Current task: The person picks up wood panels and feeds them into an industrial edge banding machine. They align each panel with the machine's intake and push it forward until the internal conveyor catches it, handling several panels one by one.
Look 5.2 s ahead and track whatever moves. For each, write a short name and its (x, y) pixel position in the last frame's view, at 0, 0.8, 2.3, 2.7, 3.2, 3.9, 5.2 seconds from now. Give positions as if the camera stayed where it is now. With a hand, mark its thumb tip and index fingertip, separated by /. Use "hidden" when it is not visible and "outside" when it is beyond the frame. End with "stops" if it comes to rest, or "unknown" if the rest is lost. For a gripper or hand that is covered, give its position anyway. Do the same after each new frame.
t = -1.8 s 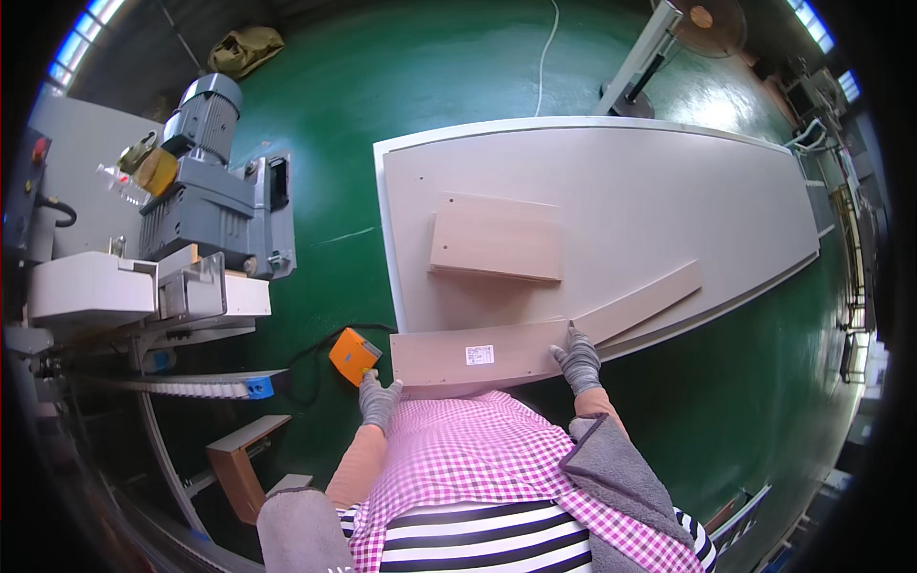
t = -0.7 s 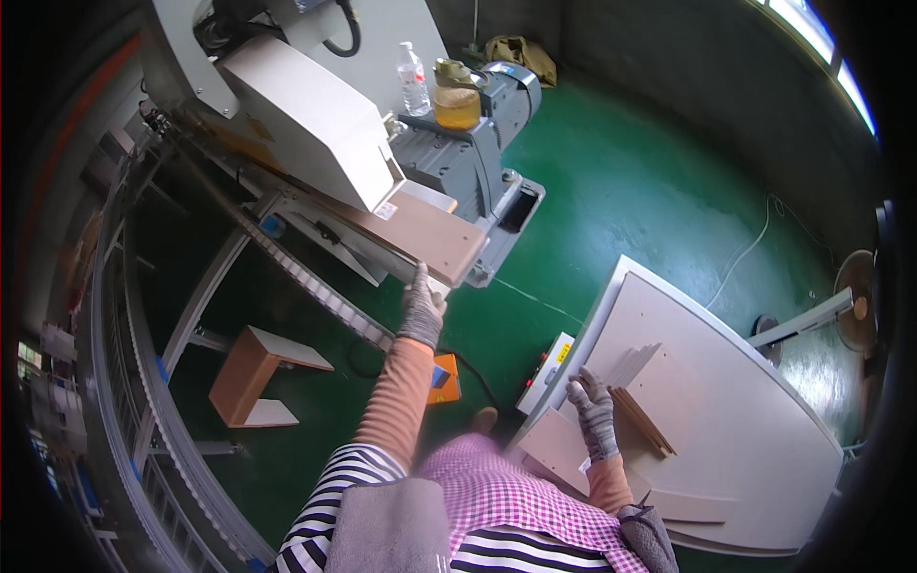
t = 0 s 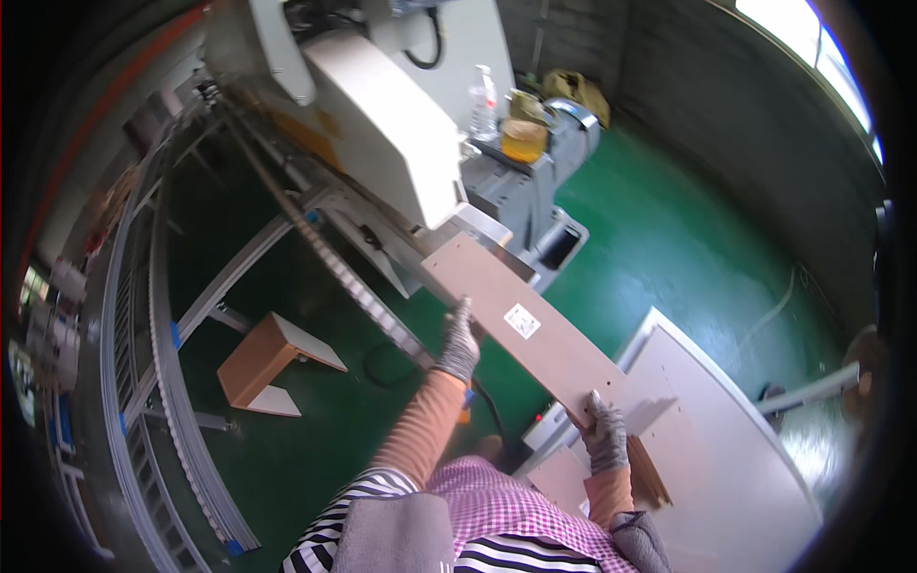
long labeled wood panel: (521, 321) (575, 499) (549, 471) (549, 471) (549, 471) hidden hidden
long labeled wood panel: hidden hidden (453, 242) (478, 265) (558, 415) (573, 491) (597, 513)
left hand: (463, 296)/(468, 301) (518, 451)/(525, 433) (459, 261)/(469, 274) (529, 327)/(523, 321) (525, 412)/(534, 410) (524, 467)/(525, 462) (553, 461)/(549, 457)
right hand: (589, 396)/(591, 387) (615, 544)/(627, 545) (578, 448)/(583, 436) (580, 424)/(584, 410) (617, 507)/(616, 495) (632, 541)/(634, 538) (661, 562)/(671, 555)

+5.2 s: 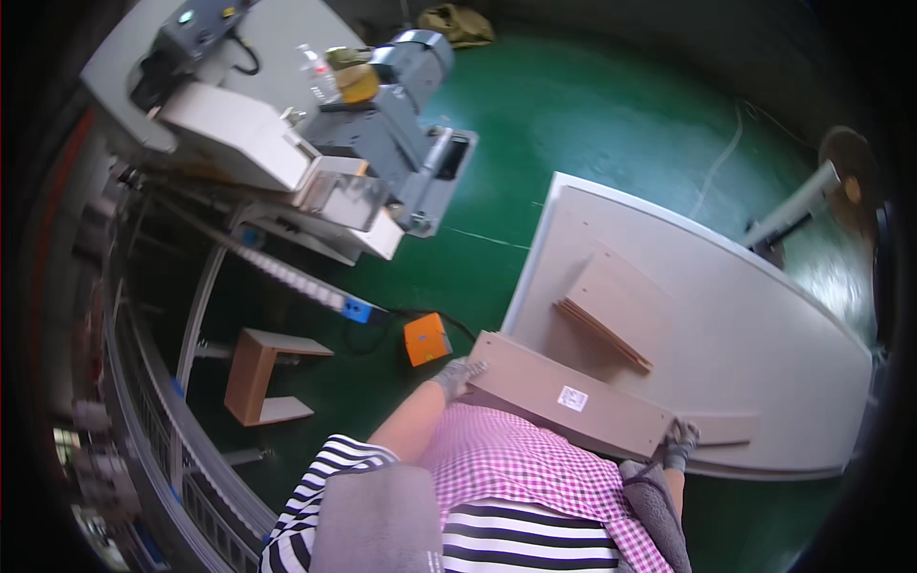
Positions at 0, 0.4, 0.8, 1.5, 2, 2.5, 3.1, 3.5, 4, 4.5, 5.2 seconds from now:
long labeled wood panel: (570, 397) (553, 385) (553, 385) (553, 385) hidden hidden hidden hidden hidden hidden hidden
labeled wood panel with edge holes: hidden (281, 205) (311, 207) (473, 312) (547, 392) (556, 387) (552, 384) (552, 384) (552, 384) (552, 384) hidden
long labeled wood panel: hidden hidden hidden hidden hidden hidden hidden (264, 204) (287, 205) (358, 229) (552, 401)
left hand: (486, 360)/(486, 359) (382, 294)/(385, 290) (345, 216)/(357, 231) (386, 304)/(413, 298) (468, 365)/(465, 346) (465, 341)/(447, 312) (259, 237)/(271, 247) (279, 219)/(291, 226) (305, 208)/(324, 219) (406, 256)/(413, 253) (441, 366)/(441, 353)
right hand: (674, 425)/(682, 414) (696, 401)/(708, 391) (603, 326)/(614, 309) (557, 348)/(552, 340) (621, 400)/(646, 396) (615, 399)/(642, 380) (541, 368)/(553, 345) (531, 366)/(541, 344) (524, 376)/(533, 352) (490, 330)/(497, 315) (630, 425)/(635, 411)

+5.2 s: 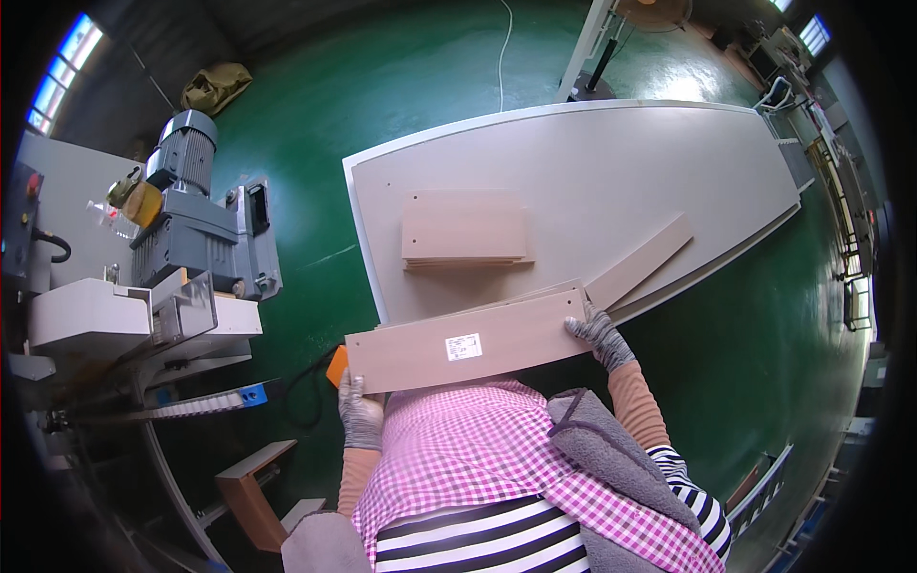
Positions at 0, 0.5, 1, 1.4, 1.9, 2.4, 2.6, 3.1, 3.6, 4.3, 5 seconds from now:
long labeled wood panel: (466, 344) (472, 338) (383, 366) (383, 366) (383, 366) (383, 366) (383, 366) (383, 366) hidden hidden hidden
long labeled wood panel: hidden hidden hidden hidden (166, 324) (190, 303) (185, 308) (332, 294) (471, 336) (475, 339) (460, 340)
narrow wood strip: (639, 264) (639, 264) (639, 264) (639, 264) (639, 264) (639, 264) (639, 264) (639, 264) (639, 264) (644, 263) (581, 175)
left hand: (360, 372)/(354, 360) (387, 365)/(375, 352) (211, 362)/(215, 350) (175, 369)/(194, 362) (173, 342)/(193, 342) (197, 307)/(216, 301) (214, 303)/(221, 296) (391, 332)/(396, 320) (378, 366)/(359, 346) (392, 366)/(369, 351) (400, 362)/(376, 344)
right hand: (565, 320)/(566, 304) (567, 307)/(587, 280) (475, 292)/(475, 264) (419, 307)/(413, 283) (409, 319)/(402, 294) (409, 340)/(408, 314) (394, 346)/(391, 317) (421, 309)/(414, 301) (556, 309)/(554, 300) (603, 266)/(646, 273) (543, 160)/(548, 173)

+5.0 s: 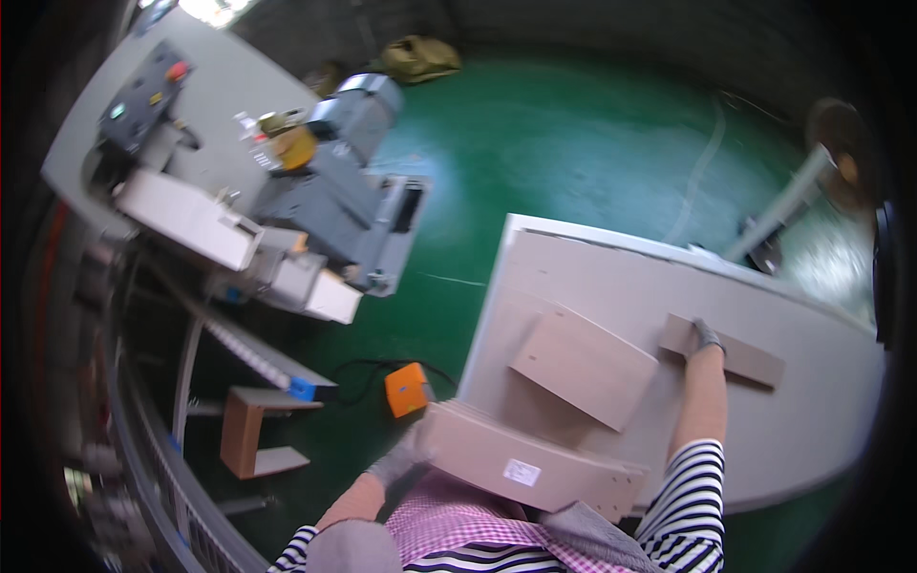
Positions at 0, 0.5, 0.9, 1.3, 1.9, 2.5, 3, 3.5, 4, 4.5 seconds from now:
wide labeled wood panel: hidden hidden (271, 265) (267, 286) (492, 487) (531, 472) (544, 469) (650, 475) (800, 445) (862, 389)
narrow wood strip: (721, 351) (700, 317) (712, 324) stops
left hand: (450, 450)/(442, 413) (252, 319)/(261, 316) (266, 276)/(278, 284) (295, 306)/(297, 308) (400, 454)/(405, 441) (443, 434)/(439, 393) (445, 446)/(443, 400) (550, 465)/(525, 418) (751, 449)/(724, 417) (847, 387)/(831, 368)
right hand: (697, 316)/(694, 330) (717, 306)/(719, 322) (724, 374)/(725, 368) (598, 394)/(604, 376) (589, 514)/(591, 491) (626, 497)/(664, 491) (634, 502)/(647, 495) (709, 500)/(707, 482) (808, 453)/(808, 453) unknown

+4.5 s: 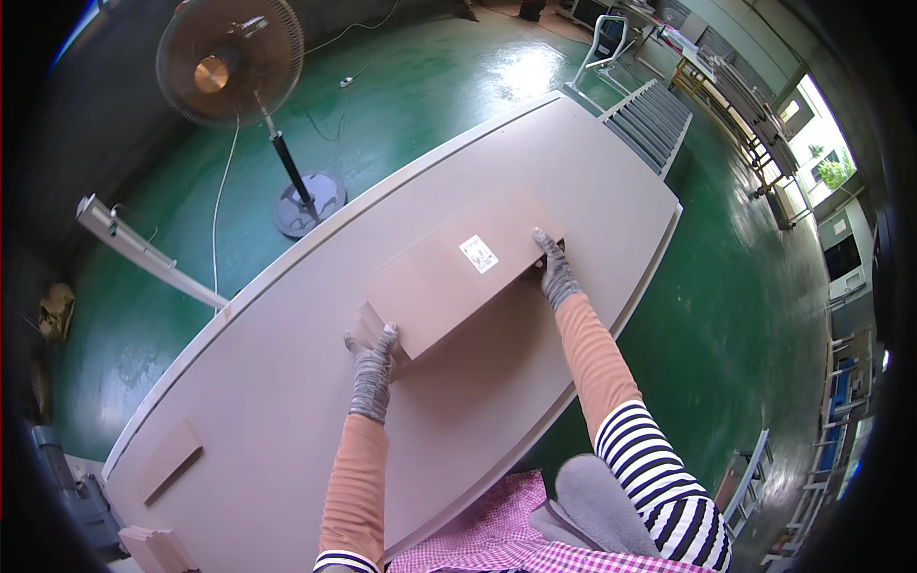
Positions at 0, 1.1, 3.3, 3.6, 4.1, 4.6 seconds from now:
wide labeled wood panel: (463, 268) (536, 116) stops
left hand: (395, 324)/(346, 328) (506, 305)/(474, 296) unknown
right hand: (535, 234)/(544, 228) (552, 184)/(533, 188) unknown

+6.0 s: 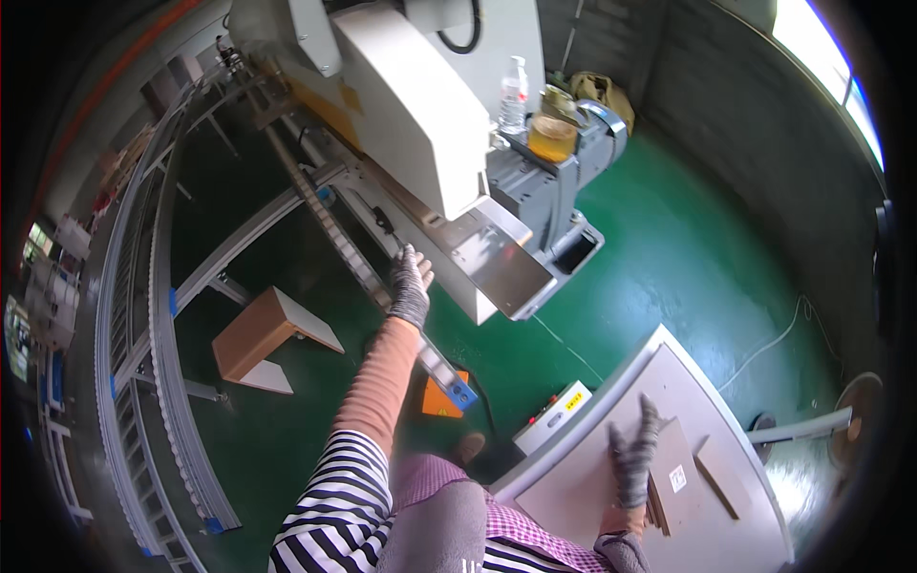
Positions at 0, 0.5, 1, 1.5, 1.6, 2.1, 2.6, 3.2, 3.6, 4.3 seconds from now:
short labeled wood panel: hidden (466, 236) (478, 276) (674, 456) (678, 463) (682, 469) (682, 475) (682, 475) (682, 475) hidden
wide wood panel with corner holes: (275, 110) (275, 110) (275, 110) (275, 110) (275, 110) (275, 110) (275, 110) (399, 281) (563, 491) (709, 496)
left hand: (407, 242)/(410, 244) (429, 247)/(439, 254) (467, 302)/(486, 304) (669, 483)/(667, 484) (666, 488)/(660, 491) (421, 385)/(440, 391) (314, 246)/(314, 253) (371, 332)/(366, 330) (447, 491)/(450, 471) (643, 442)/(639, 413)
right hand: (614, 425)/(647, 395) (474, 266)/(520, 212) (500, 346)/(538, 290) (668, 525)/(712, 480) (675, 525)/(715, 483) (673, 502)/(702, 468) (540, 433)/(544, 404) (517, 438)/(519, 417) (561, 496)/(546, 473) (673, 498)/(655, 496)

